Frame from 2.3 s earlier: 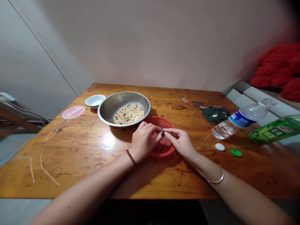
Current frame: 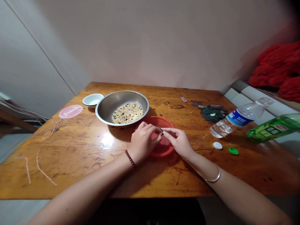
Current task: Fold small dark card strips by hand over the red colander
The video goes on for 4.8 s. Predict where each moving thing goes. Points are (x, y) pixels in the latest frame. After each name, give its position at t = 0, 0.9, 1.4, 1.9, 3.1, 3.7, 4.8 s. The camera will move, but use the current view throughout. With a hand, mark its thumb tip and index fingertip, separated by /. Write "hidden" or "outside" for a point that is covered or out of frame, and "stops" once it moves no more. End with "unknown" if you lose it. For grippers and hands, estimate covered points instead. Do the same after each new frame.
left hand: (160, 133)/(159, 133) (160, 134)/(160, 133) (162, 135)/(159, 131) (163, 137)/(161, 134) (159, 137)/(164, 130) (158, 136)/(165, 129) (160, 135)/(164, 128)

